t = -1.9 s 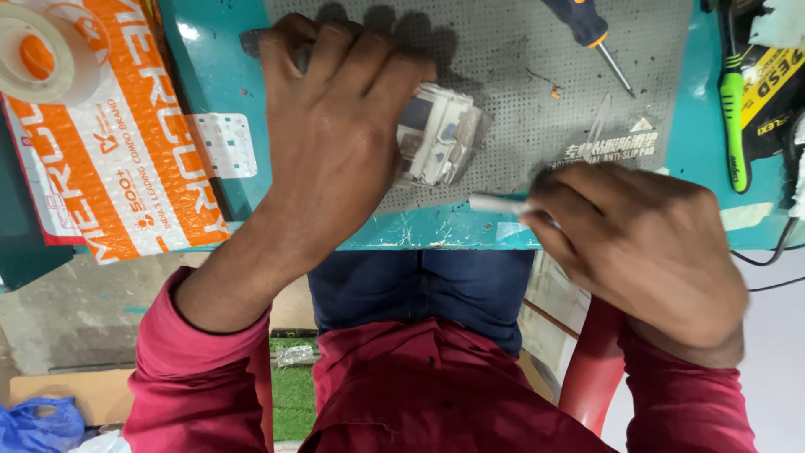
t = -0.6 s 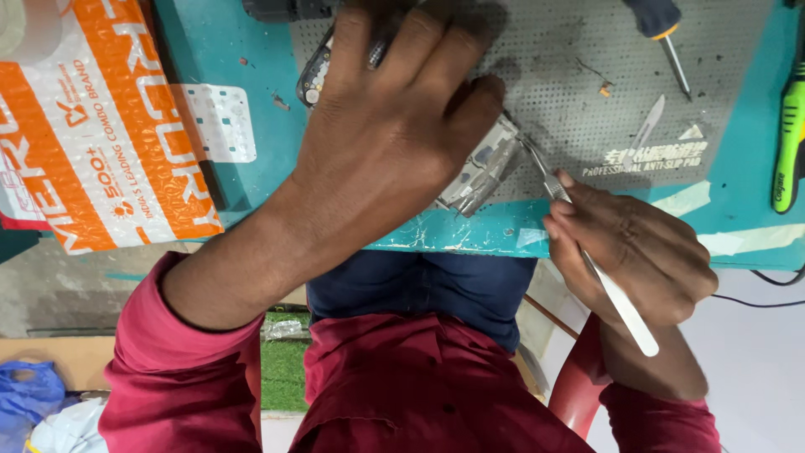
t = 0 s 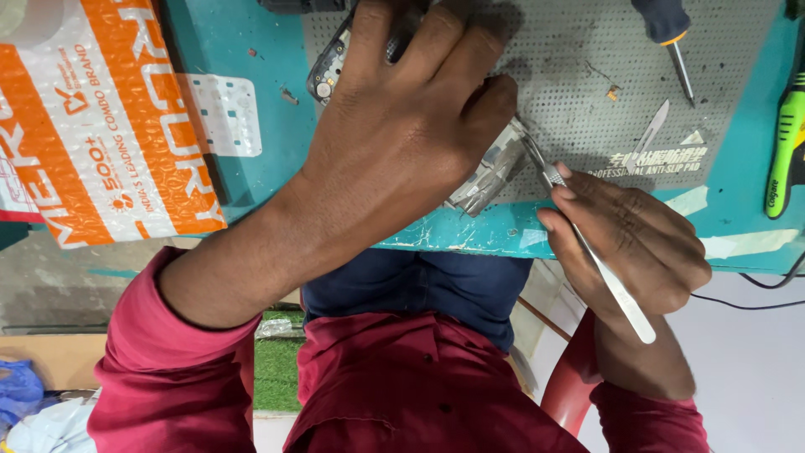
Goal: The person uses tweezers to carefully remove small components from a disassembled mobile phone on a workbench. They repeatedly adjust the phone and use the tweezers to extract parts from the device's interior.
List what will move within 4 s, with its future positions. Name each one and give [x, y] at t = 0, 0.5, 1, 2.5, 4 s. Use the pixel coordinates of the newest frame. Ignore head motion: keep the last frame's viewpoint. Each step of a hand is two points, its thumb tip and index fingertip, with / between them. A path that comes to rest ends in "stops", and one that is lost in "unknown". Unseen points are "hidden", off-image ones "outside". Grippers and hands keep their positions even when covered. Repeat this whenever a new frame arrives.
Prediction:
metal tweezers: [586, 239] [586, 238] [595, 235] [613, 219] [600, 219]
left hand: [461, 120]/[469, 97] [458, 123]/[468, 99] [458, 124]/[462, 103] [449, 113]/[459, 79] [449, 115]/[455, 85]
right hand: [540, 204]/[567, 191] [546, 200]/[568, 188] [553, 187]/[572, 180] [568, 174]/[585, 166] [557, 177]/[573, 168]

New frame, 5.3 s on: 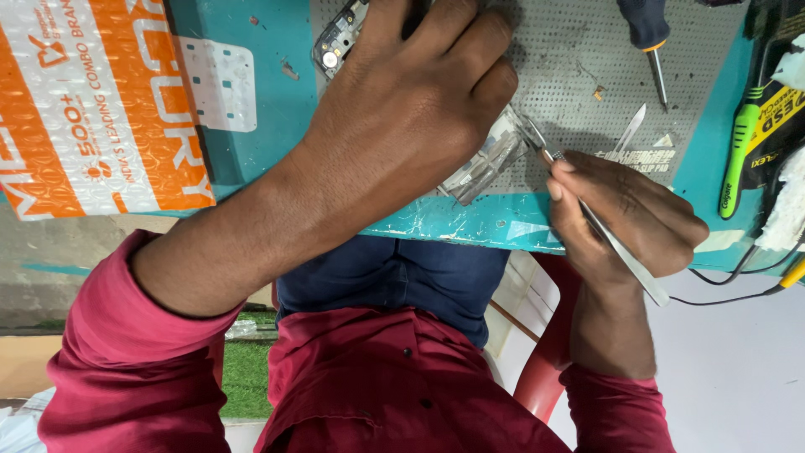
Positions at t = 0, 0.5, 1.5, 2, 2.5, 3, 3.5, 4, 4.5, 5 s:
disassembled phone frame: [421, 89] [419, 90] [423, 92] [474, 127] [481, 130] [568, 176] stops
metal tweezers: [591, 213] [593, 219] [659, 202] [702, 172] [616, 239] [690, 216] [687, 182] [696, 174] [675, 150] [670, 142]
left hand: [461, 100]/[470, 74] [459, 102]/[471, 76] [462, 104]/[472, 77] [485, 105]/[501, 69] [496, 113]/[513, 76] [476, 44]/[468, 14] [494, 37]/[474, 13] [562, 117]/[515, 72] unknown
right hand: [554, 164]/[568, 162] [555, 173]/[571, 167] [609, 170]/[630, 161] [625, 150]/[651, 132] [563, 190]/[585, 176] [647, 173]/[690, 137] [643, 148]/[678, 101] [684, 143]/[697, 101] [645, 132]/[673, 87] [632, 125]/[652, 89]

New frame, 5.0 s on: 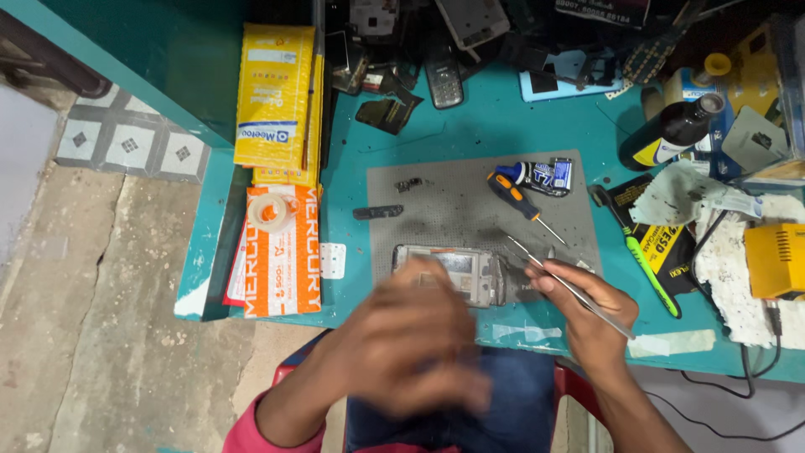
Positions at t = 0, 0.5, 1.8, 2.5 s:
metal tweezers: [571, 288] [573, 300] [559, 341] [562, 338]
left hand: [480, 402]/[463, 361] [460, 322]/[465, 262] [446, 326]/[460, 272] [447, 325]/[462, 273]
right hand: [543, 282]/[546, 263] [549, 293]/[546, 274] [538, 324]/[543, 315] [539, 324]/[545, 315]

